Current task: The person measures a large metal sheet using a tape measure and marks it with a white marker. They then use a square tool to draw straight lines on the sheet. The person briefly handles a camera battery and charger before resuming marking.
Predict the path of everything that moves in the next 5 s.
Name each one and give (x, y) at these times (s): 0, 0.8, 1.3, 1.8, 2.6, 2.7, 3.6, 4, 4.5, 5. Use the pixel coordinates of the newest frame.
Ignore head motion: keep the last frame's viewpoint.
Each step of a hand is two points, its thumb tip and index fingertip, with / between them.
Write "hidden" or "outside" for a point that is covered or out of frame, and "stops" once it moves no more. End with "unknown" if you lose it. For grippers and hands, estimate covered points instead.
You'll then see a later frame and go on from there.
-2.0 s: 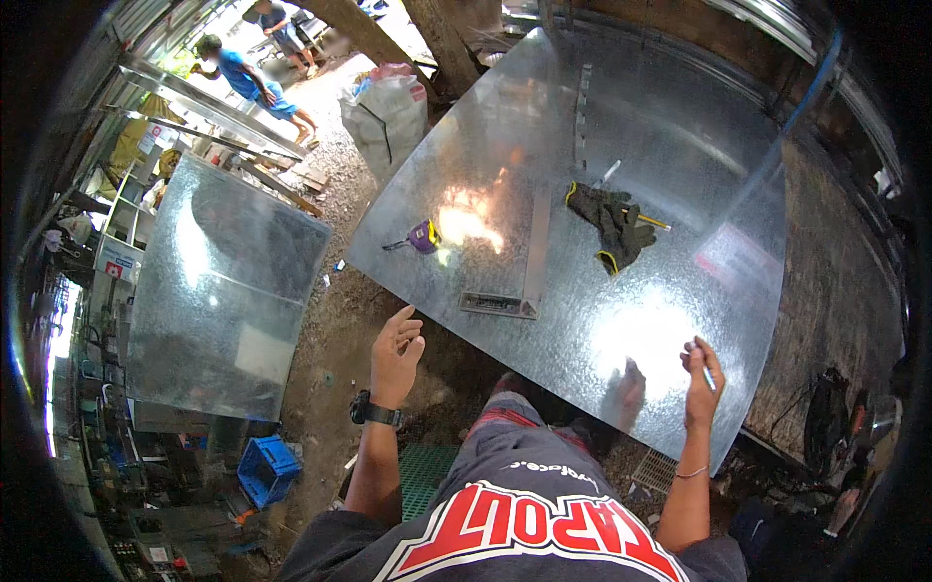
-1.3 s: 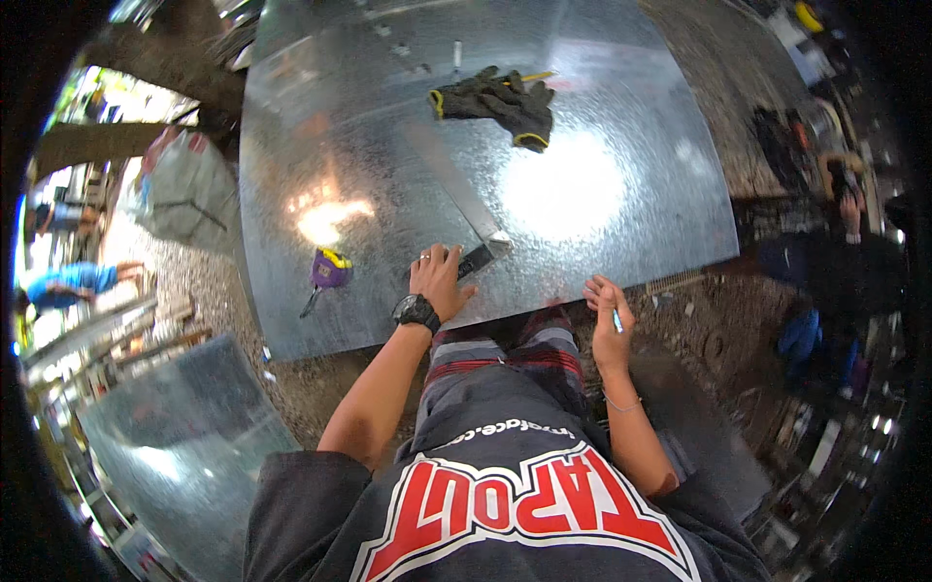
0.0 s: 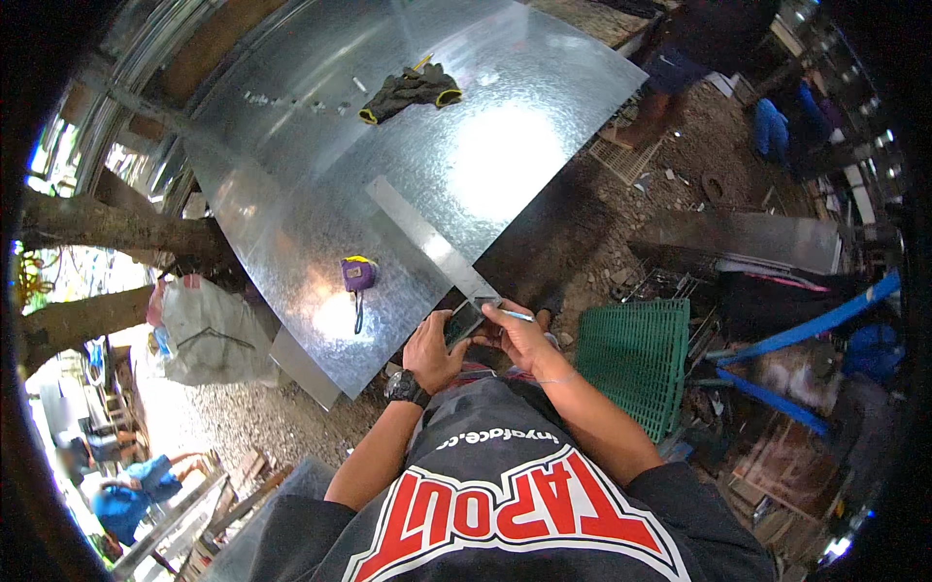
steel try square: (443, 255) (595, 215) (587, 207) (577, 204) (544, 224) (539, 224) (456, 215) (462, 213) (462, 205) (462, 205)
white marker pen: (514, 314) (645, 305) (652, 275) (645, 285) (599, 298) (597, 298) (523, 275) (565, 303) (581, 303) (553, 261)
left hand: (467, 342)/(450, 313) (457, 298)/(424, 259) (459, 278)/(419, 247) (491, 233)/(440, 196) (446, 248)/(423, 220) (446, 248)/(423, 219) (493, 294)/(474, 231) stops
right hand: (488, 304)/(481, 304) (624, 293)/(618, 282) (631, 269)/(624, 262) (626, 278)/(620, 271) (580, 288)/(573, 278) (576, 288)/(568, 278) (502, 262)/(491, 264) (562, 290)/(551, 294) (584, 294)/(575, 297) (550, 259)/(541, 249)

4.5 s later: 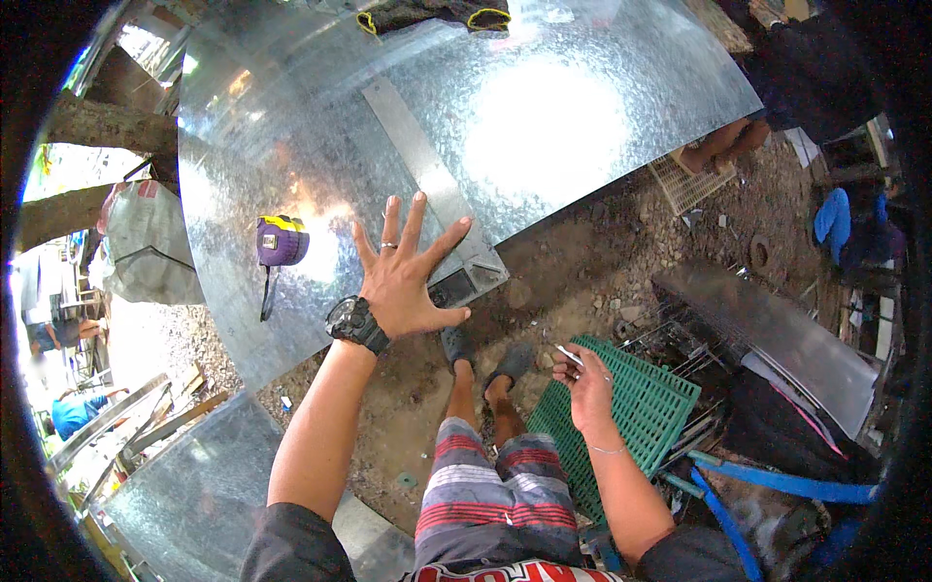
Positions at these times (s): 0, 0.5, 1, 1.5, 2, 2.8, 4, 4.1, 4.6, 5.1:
white marker pen: (575, 359) (559, 310) (520, 283) (518, 284) (518, 280) (522, 286) (501, 222) (465, 167) (550, 321) (573, 405)
right hand: (583, 350)/(571, 348) (555, 307)/(548, 284) (512, 286)/(509, 257) (510, 282)/(506, 258) (509, 278)/(504, 254) (514, 289)/(509, 261) (480, 213)/(475, 205) (451, 159)/(454, 164) (539, 317)/(542, 319) (566, 404)/(564, 393)

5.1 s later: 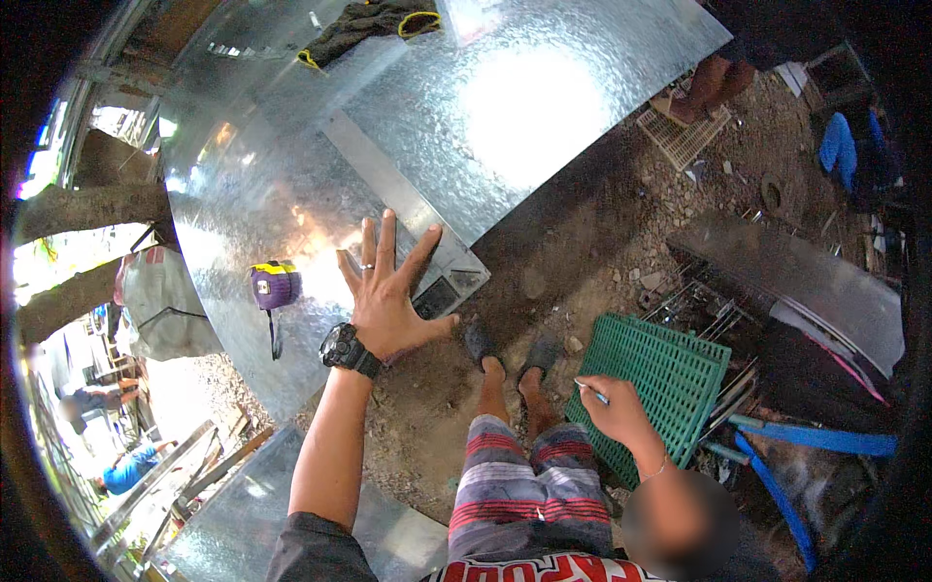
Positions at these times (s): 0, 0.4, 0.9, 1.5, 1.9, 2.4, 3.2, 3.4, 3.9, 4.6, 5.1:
steel try square: (408, 202) (419, 194) (418, 192) (417, 189) (417, 188) (399, 174) (414, 188) (418, 190) (426, 188) hidden hidden
white marker pen: (593, 391) (600, 388) (578, 371) (552, 290) (521, 264) (419, 163) (588, 379) (561, 414) (525, 464) (531, 460) (561, 383)
right hand: (585, 391)/(582, 380) (589, 387)/(586, 376) (566, 371)/(564, 358) (539, 292)/(529, 271) (506, 260)/(496, 243) (414, 165)/(422, 173) (576, 377)/(574, 369) (551, 411)/(553, 403) (522, 459)/(528, 448) (527, 454)/(533, 445) (552, 380)/(557, 363)

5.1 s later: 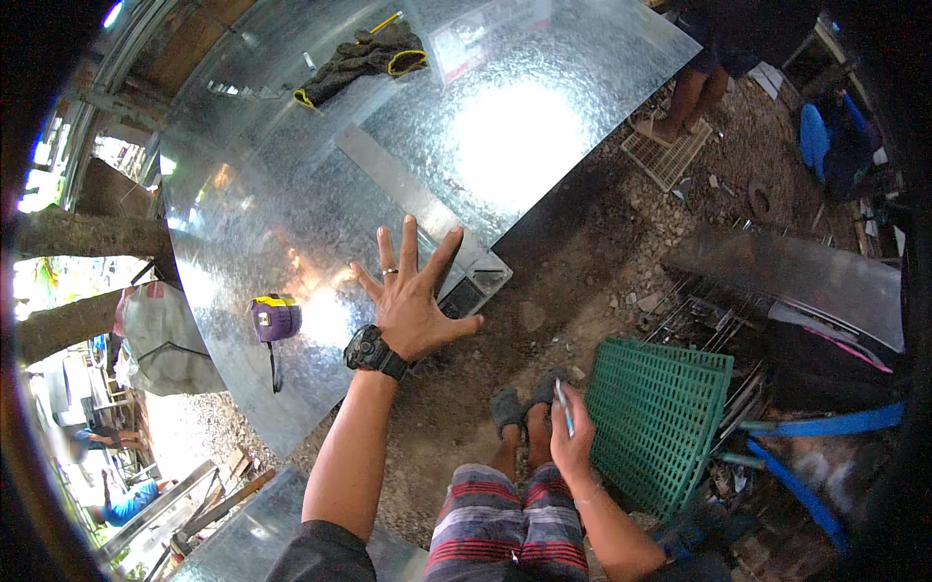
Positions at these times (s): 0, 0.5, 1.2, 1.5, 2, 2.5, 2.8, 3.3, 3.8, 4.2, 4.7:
steel try square: hidden (426, 206) (423, 213) (413, 197) (412, 221) (412, 251) (354, 406) (552, 342) (739, 174) (701, 182) (607, 260)
white marker pen: (565, 407) (531, 274) (517, 279) (436, 183) (595, 333) (624, 445) (617, 440) (513, 400) (730, 209) (698, 222) (594, 294)
right hand: (556, 405)/(559, 388) (517, 272)/(508, 253) (503, 276)/(494, 258) (421, 183)/(423, 180) (578, 333)/(577, 327) (608, 443)/(610, 430) (594, 430)/(586, 424) (613, 371)/(531, 386) (760, 179)/(722, 205) (725, 187)/(692, 217) (653, 243)/(596, 285)

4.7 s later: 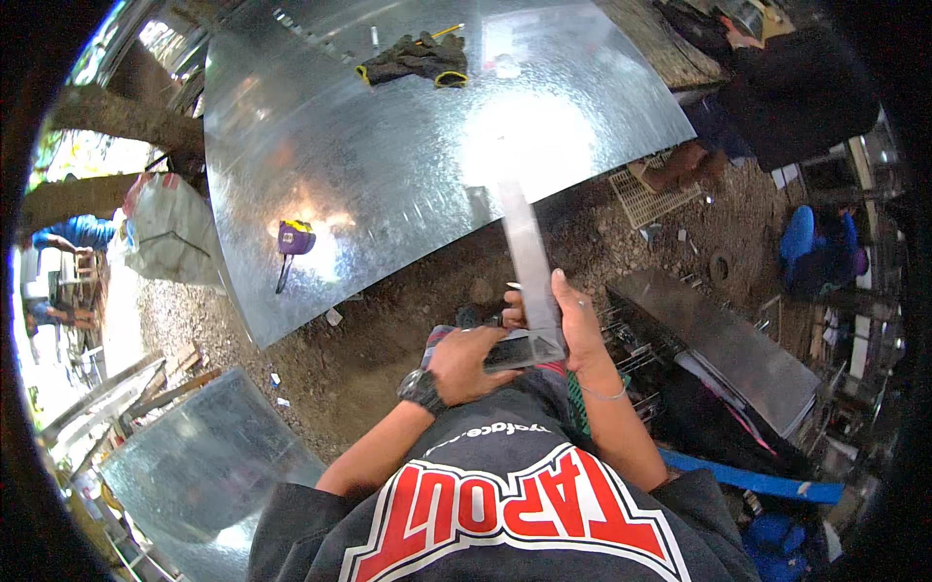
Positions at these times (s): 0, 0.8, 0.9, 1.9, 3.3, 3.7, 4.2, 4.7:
steel try square: (532, 269) (447, 247) (441, 254) (613, 254) hidden (466, 179) (462, 176) (458, 173)
white marker pen: (515, 287) (509, 313) (506, 319) hidden (521, 266) (520, 243) (522, 241) (508, 231)
left hand: (514, 377)/(505, 333) (471, 340)/(445, 312) (470, 347)/(443, 320) (405, 239)/(363, 197) unknown
right hand: (561, 269)/(520, 282) (482, 304)/(474, 301) (478, 310)/(471, 305) (602, 332)/(600, 319) (537, 260)/(521, 253) (516, 242)/(514, 231) (518, 238)/(514, 231) (505, 231)/(503, 222)

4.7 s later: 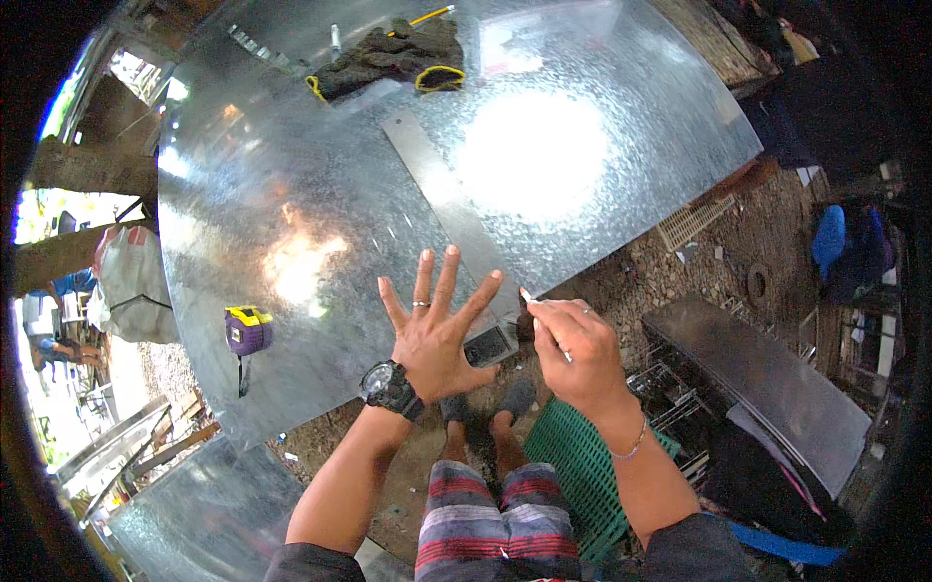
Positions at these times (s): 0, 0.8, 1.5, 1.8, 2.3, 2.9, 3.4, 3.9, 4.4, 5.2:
steel try square: (462, 224) (471, 229) (488, 233) (492, 222) (487, 226) (487, 224) (486, 221) (478, 216) (482, 219) (500, 221)
white marker pen: (543, 320) (597, 385) (533, 477) (550, 470) (556, 448) (597, 335) (577, 323) (534, 224) (596, 362) (587, 447)
left hand: (485, 375)/(498, 276) (486, 371)/(499, 273) (490, 356)/(503, 260) (497, 353)/(509, 257) (489, 357)/(506, 264) unknown
right hand: (539, 321)/(535, 307) (584, 379)/(585, 376) (522, 473)/(523, 469) (540, 465)/(539, 463) (548, 445)/(547, 442) (590, 334)/(584, 314) (567, 322)/(563, 303) (516, 219)/(511, 215) (584, 359)/(587, 357) (577, 444)/(576, 436)

